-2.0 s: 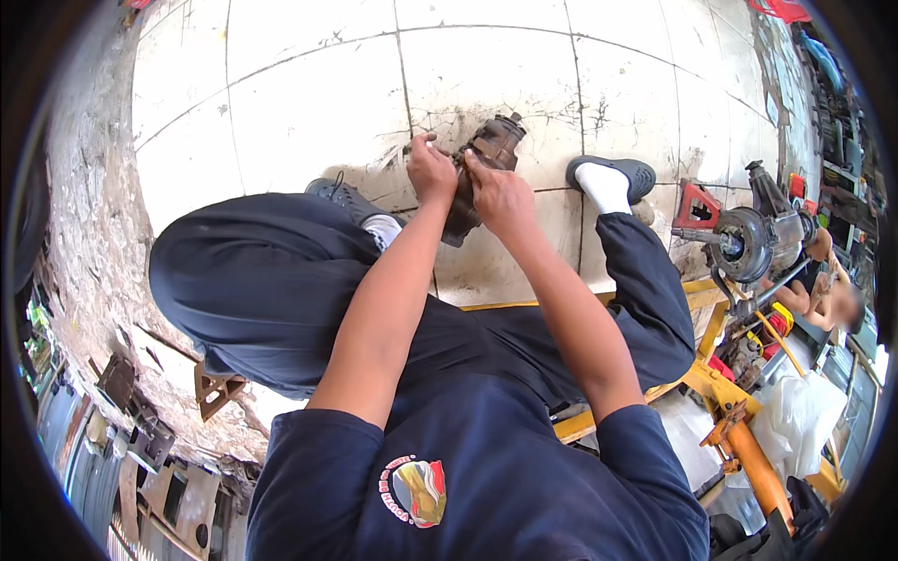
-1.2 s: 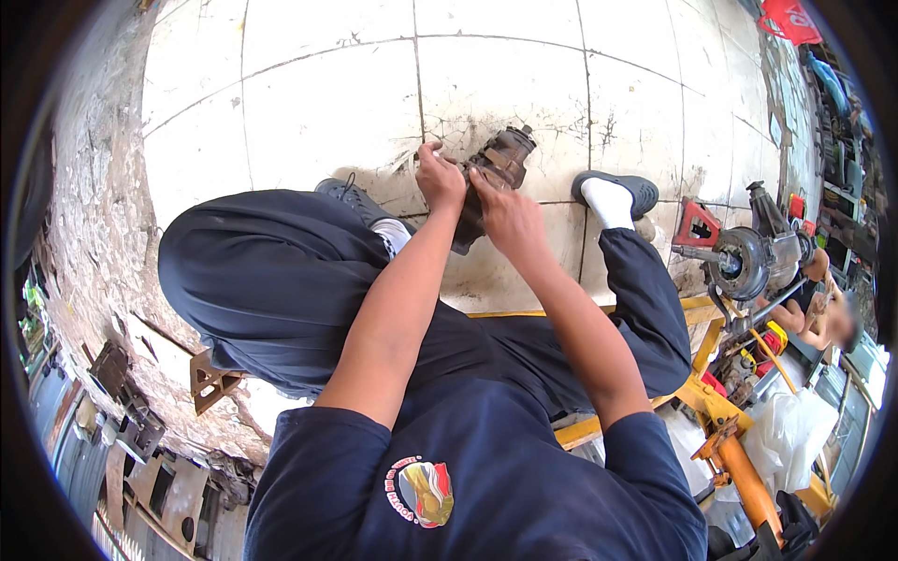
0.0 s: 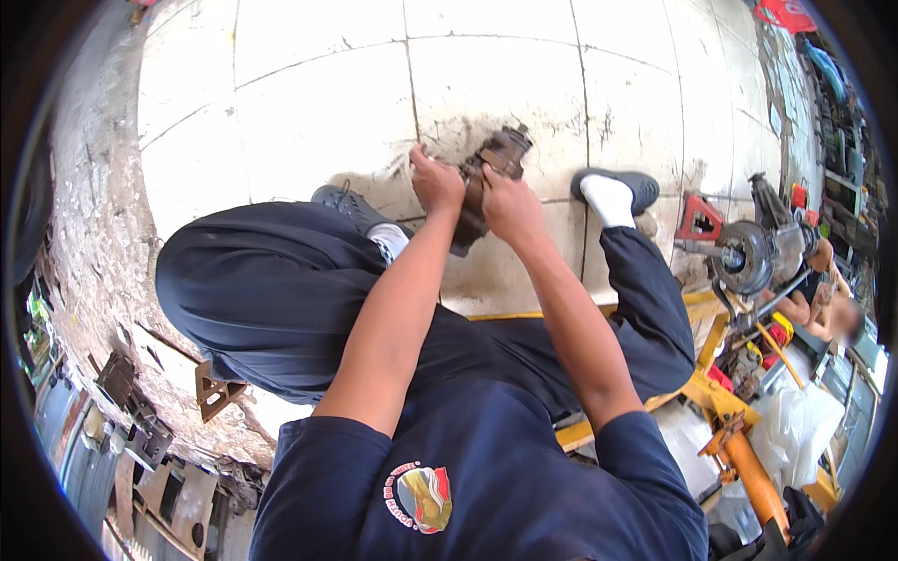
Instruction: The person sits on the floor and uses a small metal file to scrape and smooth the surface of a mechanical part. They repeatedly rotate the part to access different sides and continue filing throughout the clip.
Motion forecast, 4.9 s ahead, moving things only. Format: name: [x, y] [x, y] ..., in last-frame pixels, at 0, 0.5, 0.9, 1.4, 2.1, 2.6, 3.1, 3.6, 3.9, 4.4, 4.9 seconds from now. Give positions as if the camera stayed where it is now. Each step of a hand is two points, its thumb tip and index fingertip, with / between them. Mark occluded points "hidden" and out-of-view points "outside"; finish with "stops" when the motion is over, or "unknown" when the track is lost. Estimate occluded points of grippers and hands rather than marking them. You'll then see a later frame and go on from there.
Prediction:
rusty steering gearbox: [485, 182] [484, 188] [481, 185] [481, 184] [478, 191] [479, 190] [471, 189] [482, 155] [487, 148] stops
small flat reddish-brown file: [487, 163] [492, 174] [492, 161] [492, 159] [559, 211] [555, 228] [540, 203] [537, 89] [558, 143] [514, 136] [506, 135]
left hand: [430, 158]/[420, 144] [431, 164]/[411, 145] [430, 161]/[411, 139] [429, 159]/[414, 139] [430, 155]/[431, 146] [462, 164]/[458, 159] [448, 163]/[445, 161] [460, 176]/[462, 183] [475, 178]/[473, 182] [482, 171]/[473, 183] [488, 170]/[483, 190]
right hand: [491, 186]/[485, 170] [493, 194]/[489, 178] [497, 185]/[493, 173] [491, 176]/[489, 163] [571, 222]/[552, 207] [560, 229]/[550, 223] [551, 205]/[539, 197] [548, 92]/[536, 83] [557, 148]/[552, 140] [512, 160]/[514, 130] [509, 158]/[509, 126]

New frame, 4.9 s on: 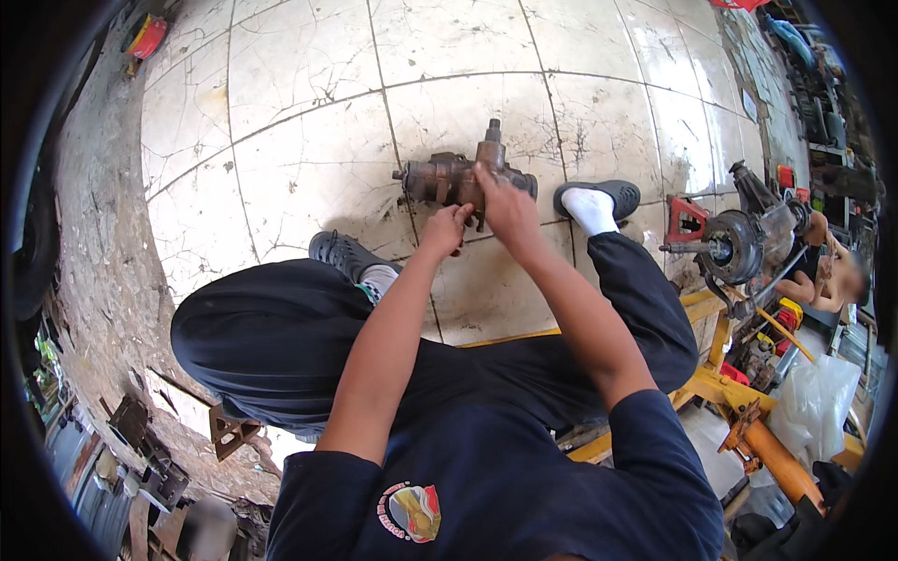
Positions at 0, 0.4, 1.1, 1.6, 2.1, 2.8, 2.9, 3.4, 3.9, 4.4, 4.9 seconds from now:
rusty steering gearbox: [467, 182] [464, 183] [467, 184] [464, 182] [455, 183] [468, 188] [472, 187] [464, 188] [474, 199] [470, 228] [459, 231]
small flat reddish-brown file: [481, 168] [484, 155] [477, 193] [480, 176] [472, 199] [527, 215] [528, 214] [539, 209] [541, 200] [532, 207] [523, 224]
left hand: [470, 204]/[468, 223] [467, 203]/[464, 221] [467, 203]/[464, 222] [467, 203]/[465, 220] [451, 203]/[444, 212] [458, 190]/[444, 178] [463, 174]/[452, 160] [494, 128]/[471, 124] [495, 156]/[478, 139] [478, 192]/[460, 177] [454, 191]/[436, 180]
right hand: [487, 190]/[483, 159] [486, 180]/[479, 152] [492, 222]/[473, 194] [495, 204]/[475, 172] [483, 233]/[471, 199] [529, 226]/[527, 209] [529, 226]/[525, 209] [541, 221]/[536, 206] [541, 210]/[538, 196] [533, 216]/[527, 203] [523, 229]/[519, 218]

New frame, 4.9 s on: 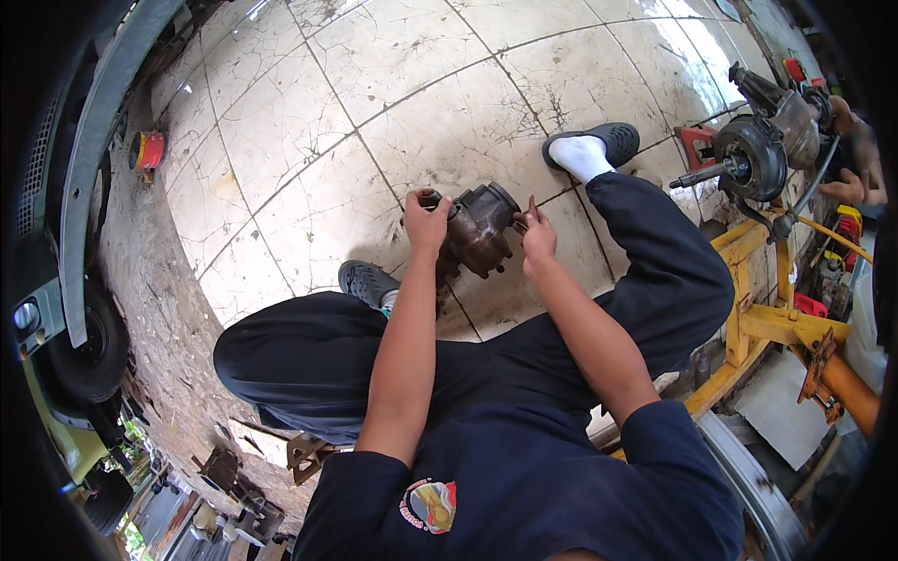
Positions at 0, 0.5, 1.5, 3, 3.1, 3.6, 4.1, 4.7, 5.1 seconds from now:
rusty steering gearbox: [467, 233] [460, 230] [433, 221] [454, 218] stops
small flat reddish-brown file: [532, 208] [518, 226] [506, 167] [467, 208] [469, 188] [469, 198] [468, 207] [468, 206] [467, 195]
left hand: [447, 197]/[430, 193] [431, 187]/[420, 180] [393, 249]/[382, 259] [465, 259]/[444, 269] [466, 257]/[446, 266] stops
right hand: [532, 212]/[526, 202] [513, 231]/[522, 226] [508, 174]/[506, 162] [459, 229]/[468, 201] [460, 218]/[467, 189] [459, 225]/[465, 197] [471, 235]/[468, 201] [473, 241]/[472, 204] [472, 232]/[469, 193]

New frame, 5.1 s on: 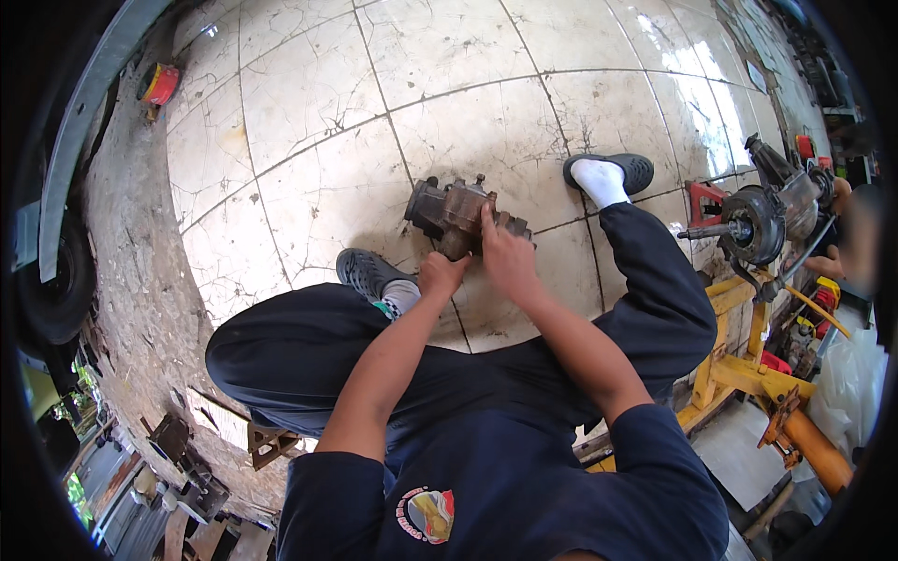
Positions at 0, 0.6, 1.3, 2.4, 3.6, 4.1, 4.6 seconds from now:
small flat reddish-brown file: [490, 202] [491, 198] [492, 193] [456, 219] [593, 171] [556, 233] [542, 199]
left hand: [472, 256]/[445, 267] [472, 258]/[447, 266] [472, 257]/[448, 264] [471, 254]/[448, 258] [455, 186]/[438, 171] [465, 225]/[423, 211] [471, 226]/[440, 245]
right hand: [486, 239]/[492, 201] [480, 231]/[489, 200] [484, 225]/[487, 193] [476, 232]/[454, 207] [601, 181]/[588, 174] [549, 224]/[551, 226] [537, 204]/[543, 196]

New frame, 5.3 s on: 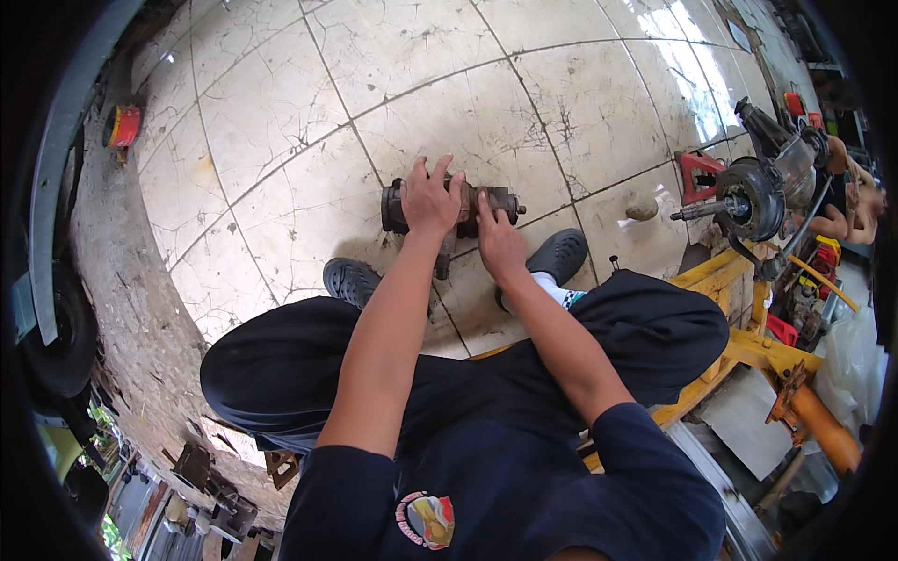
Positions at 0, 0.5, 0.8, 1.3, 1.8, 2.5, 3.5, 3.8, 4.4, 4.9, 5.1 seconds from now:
right hand: [479, 221]/[482, 195] [490, 229]/[486, 196] [491, 229]/[487, 196] [493, 229]/[487, 198] [487, 225]/[480, 194] [489, 220]/[480, 192] [490, 227]/[487, 194] [489, 238]/[483, 205] [476, 231]/[477, 203] [483, 222]/[484, 193] [478, 223]/[480, 196]

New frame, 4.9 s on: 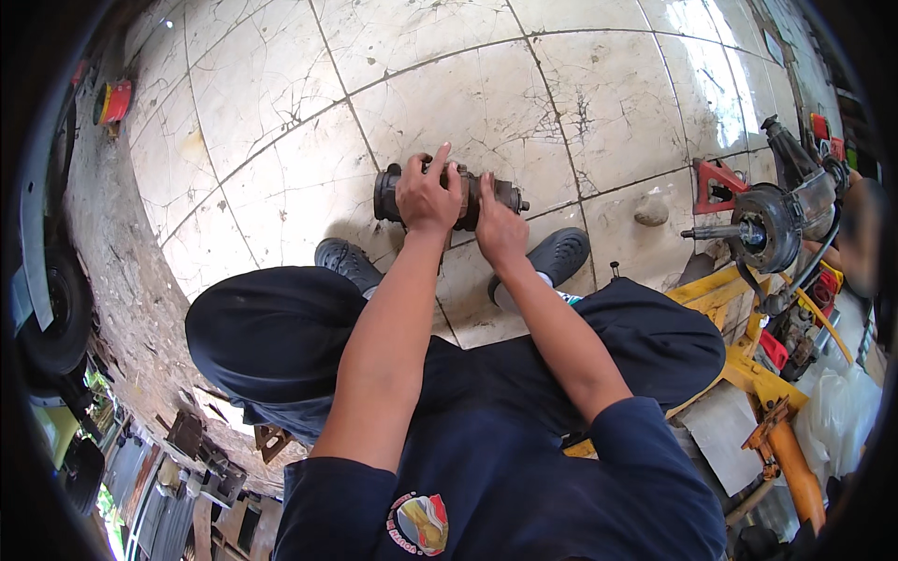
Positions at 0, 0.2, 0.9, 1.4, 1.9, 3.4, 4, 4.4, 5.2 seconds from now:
small flat reddish-brown file: [488, 180] [479, 191] [481, 194] [515, 202] [511, 202] [456, 194] [460, 193] [462, 166] [459, 193]
left hand: [450, 170]/[445, 149] [450, 170]/[445, 148] [451, 168]/[446, 147] [451, 163]/[446, 143] [446, 214]/[416, 193] [438, 224]/[435, 225] [443, 222]/[441, 229] [446, 222]/[438, 225] [446, 222]/[432, 224]
right hand: [480, 215]/[484, 185] [476, 216]/[480, 187] [490, 239]/[483, 203] [519, 214]/[523, 199] [511, 210]/[508, 199] [465, 218]/[459, 185] [475, 217]/[466, 179] [479, 203]/[465, 170] [481, 211]/[459, 182]

